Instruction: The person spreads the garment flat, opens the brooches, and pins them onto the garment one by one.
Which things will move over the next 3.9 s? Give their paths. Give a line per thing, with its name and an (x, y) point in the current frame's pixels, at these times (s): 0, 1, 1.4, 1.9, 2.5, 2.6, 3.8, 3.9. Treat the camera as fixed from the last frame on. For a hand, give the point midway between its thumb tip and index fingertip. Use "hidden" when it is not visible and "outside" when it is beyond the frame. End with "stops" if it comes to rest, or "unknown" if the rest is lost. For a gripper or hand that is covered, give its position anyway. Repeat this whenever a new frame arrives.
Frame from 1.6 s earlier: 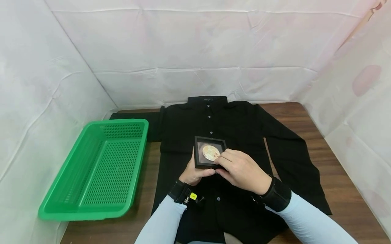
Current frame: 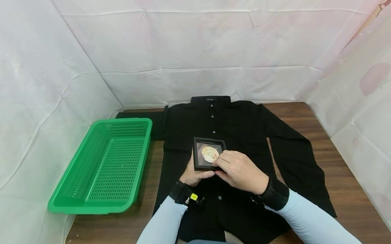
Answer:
black-framed clear display case: (210, 154) (208, 151) (207, 151) (206, 152) (213, 151) (213, 151) (219, 152) (219, 151)
round cream patterned brooch: (210, 154) (208, 152) (207, 151) (208, 152) (214, 151) (214, 151) (219, 156) (219, 156)
right hand: (214, 171) (217, 166) (217, 166) (218, 160) (222, 151) (223, 151) (229, 136) (230, 133)

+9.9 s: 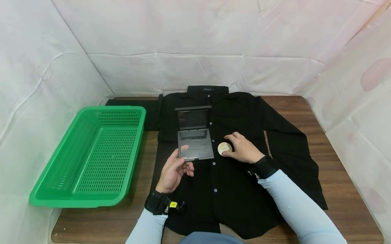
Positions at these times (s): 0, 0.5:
black-framed clear display case: (195, 133) (203, 137)
left hand: (184, 152) (192, 155)
right hand: (223, 146) (232, 121)

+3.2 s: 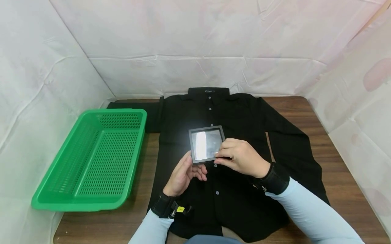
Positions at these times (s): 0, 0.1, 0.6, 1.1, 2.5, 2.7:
black-framed clear display case: (207, 144) (207, 144) (206, 144) (208, 143) (211, 146) (215, 146)
left hand: (196, 154) (197, 154) (198, 155) (198, 155) (203, 163) (207, 165)
right hand: (214, 162) (214, 161) (217, 149) (223, 145) (225, 149) (229, 149)

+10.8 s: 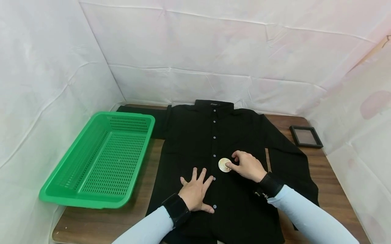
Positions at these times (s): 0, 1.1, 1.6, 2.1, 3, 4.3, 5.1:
round cream patterned brooch: (225, 165) (225, 165) (225, 166) (225, 165) (227, 156) (220, 153) (219, 157)
left hand: (213, 195) (213, 195) (213, 195) (213, 194) (219, 162) (222, 155) (221, 157)
right hand: (229, 162) (227, 166) (227, 166) (227, 166) (230, 156) (220, 157) (223, 152)

